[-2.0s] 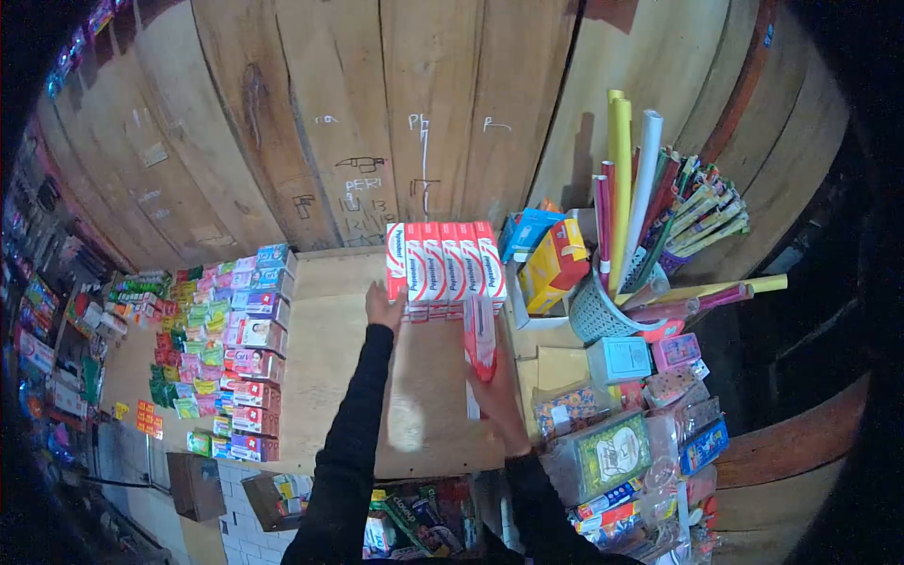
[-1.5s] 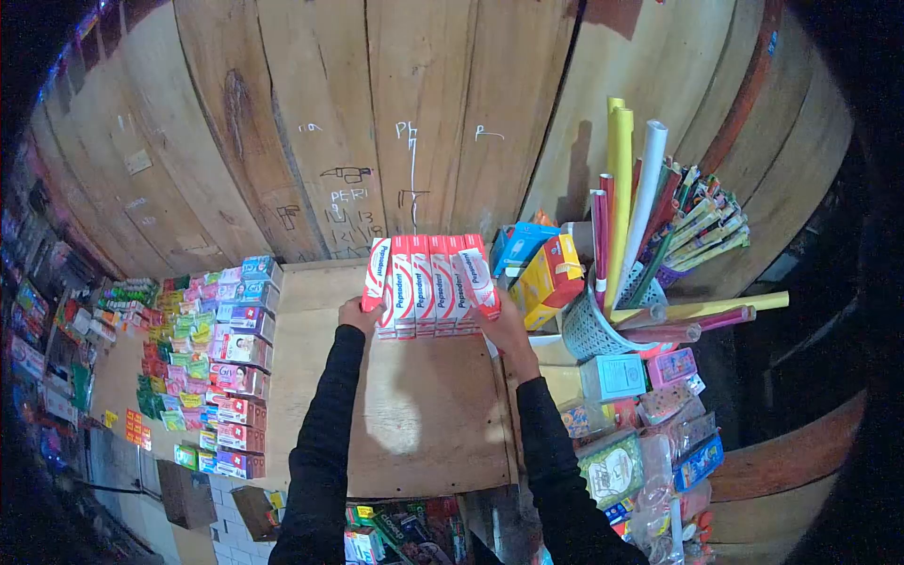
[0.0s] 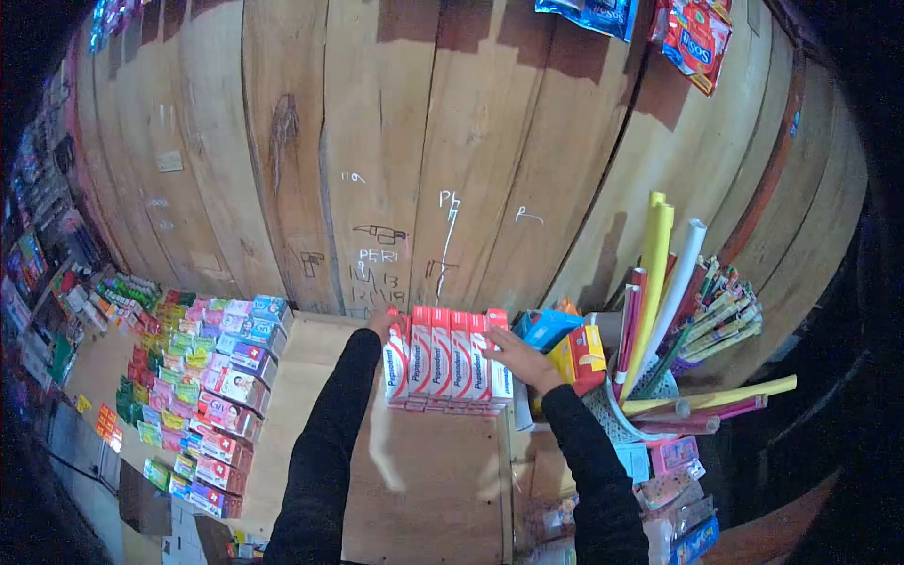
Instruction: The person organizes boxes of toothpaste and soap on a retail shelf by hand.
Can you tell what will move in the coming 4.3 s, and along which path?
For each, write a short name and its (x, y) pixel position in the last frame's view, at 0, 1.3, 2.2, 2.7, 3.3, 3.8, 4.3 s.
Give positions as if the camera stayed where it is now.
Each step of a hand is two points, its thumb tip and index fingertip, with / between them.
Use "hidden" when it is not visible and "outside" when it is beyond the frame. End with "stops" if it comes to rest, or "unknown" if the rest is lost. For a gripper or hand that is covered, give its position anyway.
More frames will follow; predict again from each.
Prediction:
left hand: (386, 329)/(401, 324) (394, 371)/(395, 359) (408, 402)/(384, 377) stops
right hand: (499, 360)/(485, 352) (496, 385)/(511, 365) (524, 364)/(529, 361) (506, 304)/(511, 305) (487, 333)/(500, 315) (490, 342)/(507, 319) (488, 345)/(502, 322)

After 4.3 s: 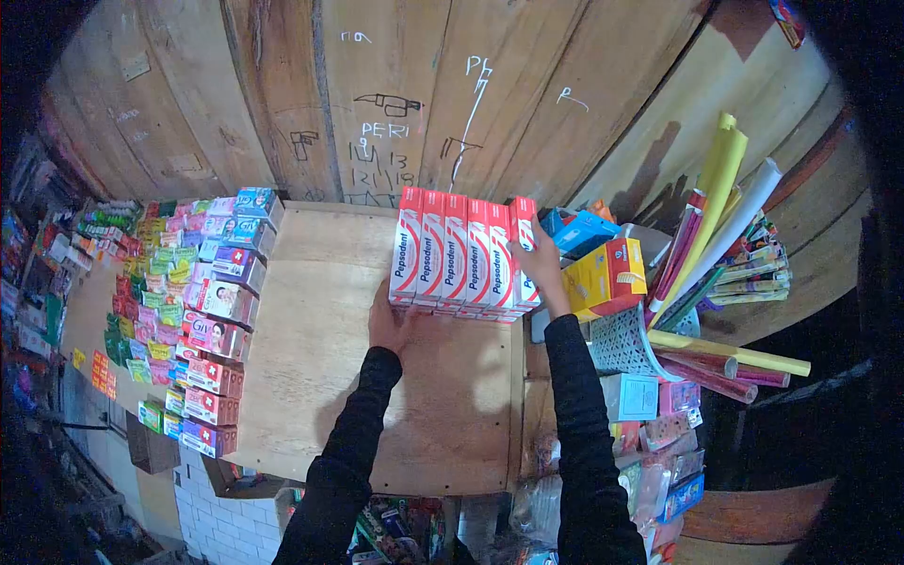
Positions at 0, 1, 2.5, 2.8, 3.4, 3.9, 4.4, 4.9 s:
red and white Pepsodent toothpaste box: hidden hidden hidden hidden hidden (409, 523) (397, 562) outside
left hand: (415, 302)/(390, 276) (400, 297)/(388, 272) (304, 532)/(311, 528) (351, 542)/(353, 534) (335, 546)/(335, 537) (314, 542)/(316, 533) (324, 545)/(326, 538) (339, 553)/(340, 540)
right hand: (513, 243)/(531, 217) (511, 240)/(533, 217) (431, 553)/(434, 544) (415, 517)/(414, 505) (421, 506)/(416, 478) (416, 526)/(415, 504) (429, 557)/(421, 545) outside

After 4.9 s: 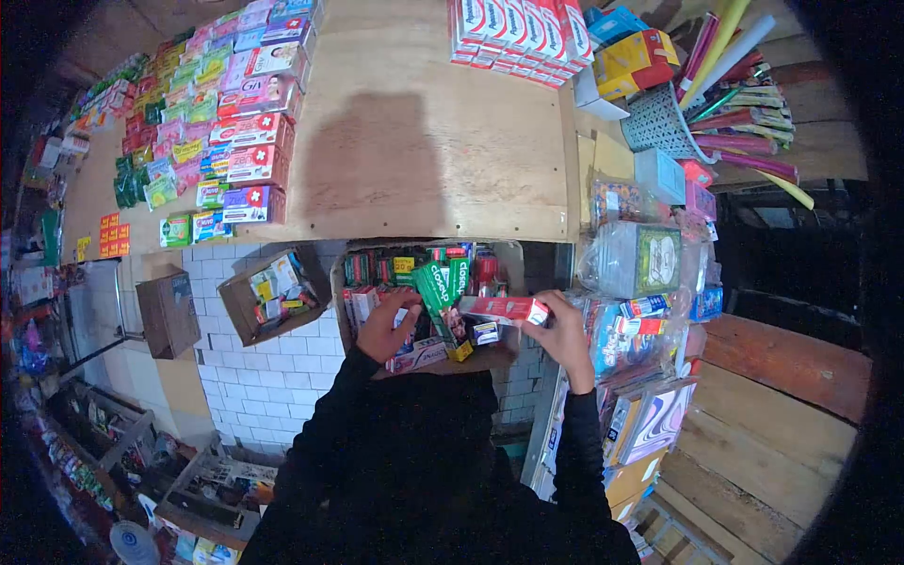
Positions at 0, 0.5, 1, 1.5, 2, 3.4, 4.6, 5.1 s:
red and white Pepsodent toothpaste box: (503, 308) (491, 283) (542, 214) (570, 56) (550, 21) (558, 22) stops
green Closeup toothpaste box: (442, 309) (442, 309) (442, 309) (442, 309) (442, 309) (442, 309) (442, 309) (465, 315)
left hand: (417, 314)/(417, 297) (418, 285)/(428, 274) (523, 286)/(518, 236) (580, 89)/(569, 68) (546, 38)/(530, 25) (570, 67)/(561, 56) (442, 314)/(443, 307) (473, 276)/(481, 268)
right hand: (524, 323)/(534, 302) (544, 272)/(546, 256) (562, 190)/(555, 173) (619, 92)/(612, 76) (585, 33)/(584, 27) (594, 63)/(586, 63) (482, 268)/(479, 265) (478, 266)/(481, 263)

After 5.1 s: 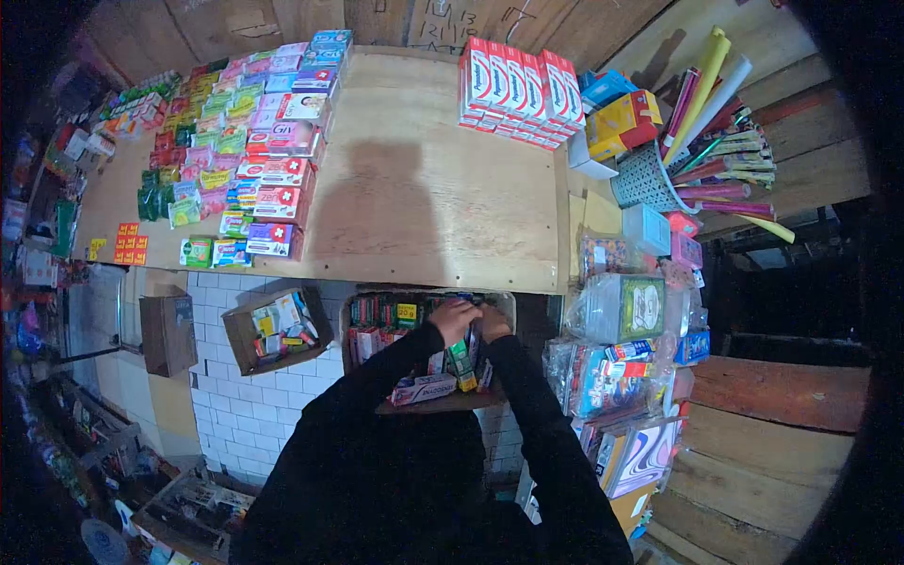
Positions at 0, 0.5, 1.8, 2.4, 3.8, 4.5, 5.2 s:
red and white Pepsodent toothpaste box: hidden hidden (517, 353) (524, 371) (495, 350) (457, 367) (503, 276)
red and white Pepsodent toothpaste box: hidden hidden hidden hidden (447, 318) (432, 361) (459, 278)
green Closeup toothpaste box: (460, 359) (458, 358) (463, 361) (443, 374) stops
left hand: (469, 322)/(477, 315) (471, 311)/(473, 307) (473, 322)/(464, 312) (465, 355)/(453, 326) (419, 276)/(421, 269) (439, 315)/(438, 308) (465, 276)/(441, 239)
right hand: (474, 315)/(476, 313) (459, 311)/(461, 295) (535, 381)/(547, 363) (539, 388)/(556, 373) (545, 315)/(521, 316) (464, 350)/(448, 351) (500, 291)/(515, 265)

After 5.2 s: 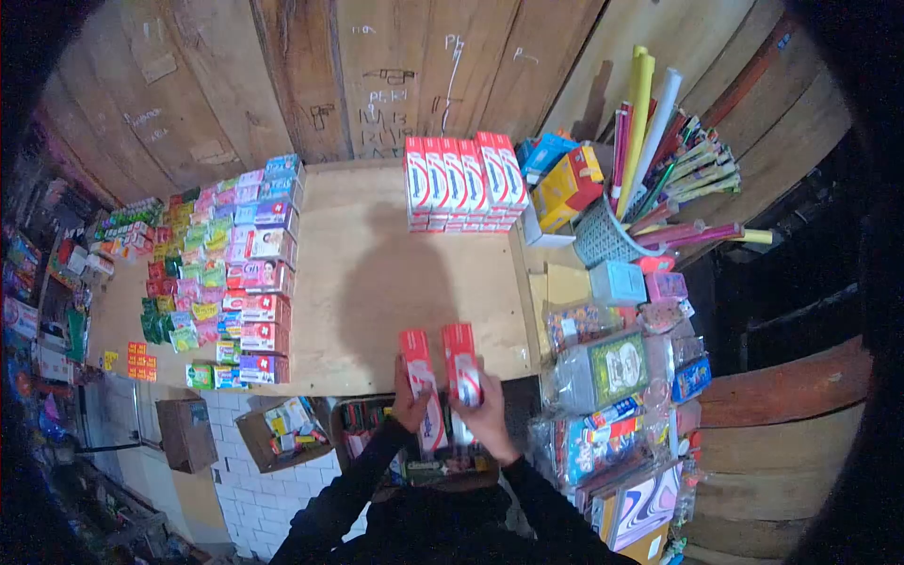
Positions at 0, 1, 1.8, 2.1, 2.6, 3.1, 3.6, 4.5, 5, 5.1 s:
red and white Pepsodent toothpaste box: (462, 379) (479, 163) stops
red and white Pepsodent toothpaste box: (422, 387) (453, 169) stops
green Closeup toothpaste box: hidden hidden hidden hidden hidden hidden (437, 414) (429, 454) (431, 441) (430, 442)
left hand: (427, 384)/(400, 355) (453, 158)/(440, 152) (476, 180)/(443, 155) (475, 181)/(443, 155) (430, 245)/(430, 238) (362, 451)/(363, 449) (368, 450)/(369, 445) (378, 450)/(378, 444) (355, 448)/(357, 446) (360, 449)/(361, 445)
right hand: (456, 396)/(467, 371) (501, 159)/(509, 145) (508, 164)/(517, 148) (503, 167)/(516, 151) (554, 235)/(547, 229) (455, 454)/(454, 448) (446, 427)/(430, 399) (428, 459)/(423, 445) (427, 453)/(418, 433) (427, 454)/(419, 433)

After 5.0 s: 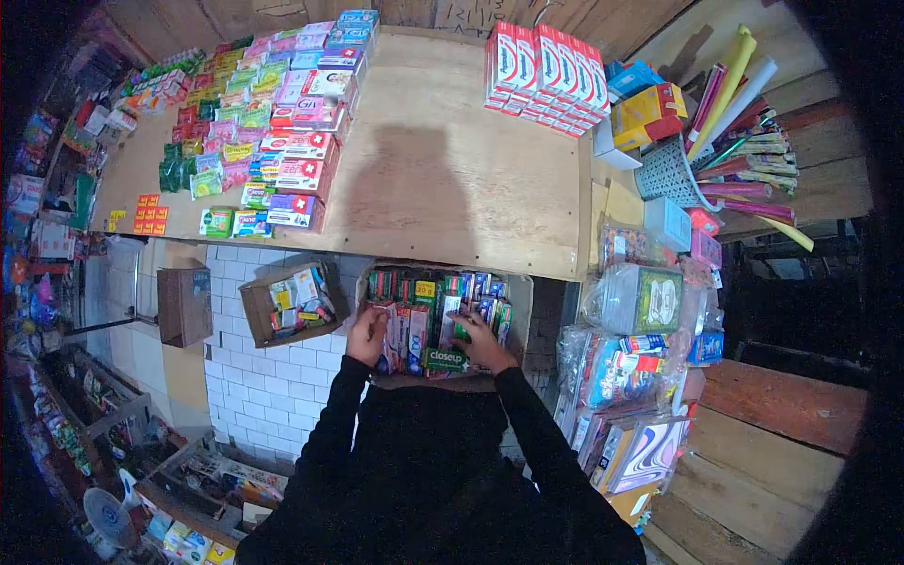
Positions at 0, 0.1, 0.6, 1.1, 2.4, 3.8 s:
green Closeup toothpaste box: (452, 360) (452, 360) (452, 360) (452, 360) (454, 363) (469, 327)
green Closeup toothpaste box: (462, 326) (461, 327) (483, 321) (506, 317) (387, 325) (410, 334)
left hand: (382, 318)/(384, 316) (388, 319)/(389, 315) (385, 317)/(386, 314) (387, 317)/(386, 312) (396, 313)/(385, 297) (409, 324)/(398, 310)
right hand: (454, 339)/(451, 314) (455, 340)/(453, 314) (472, 331)/(477, 301) (524, 309)/(543, 298) (471, 368)/(473, 356) (474, 326)/(470, 335)

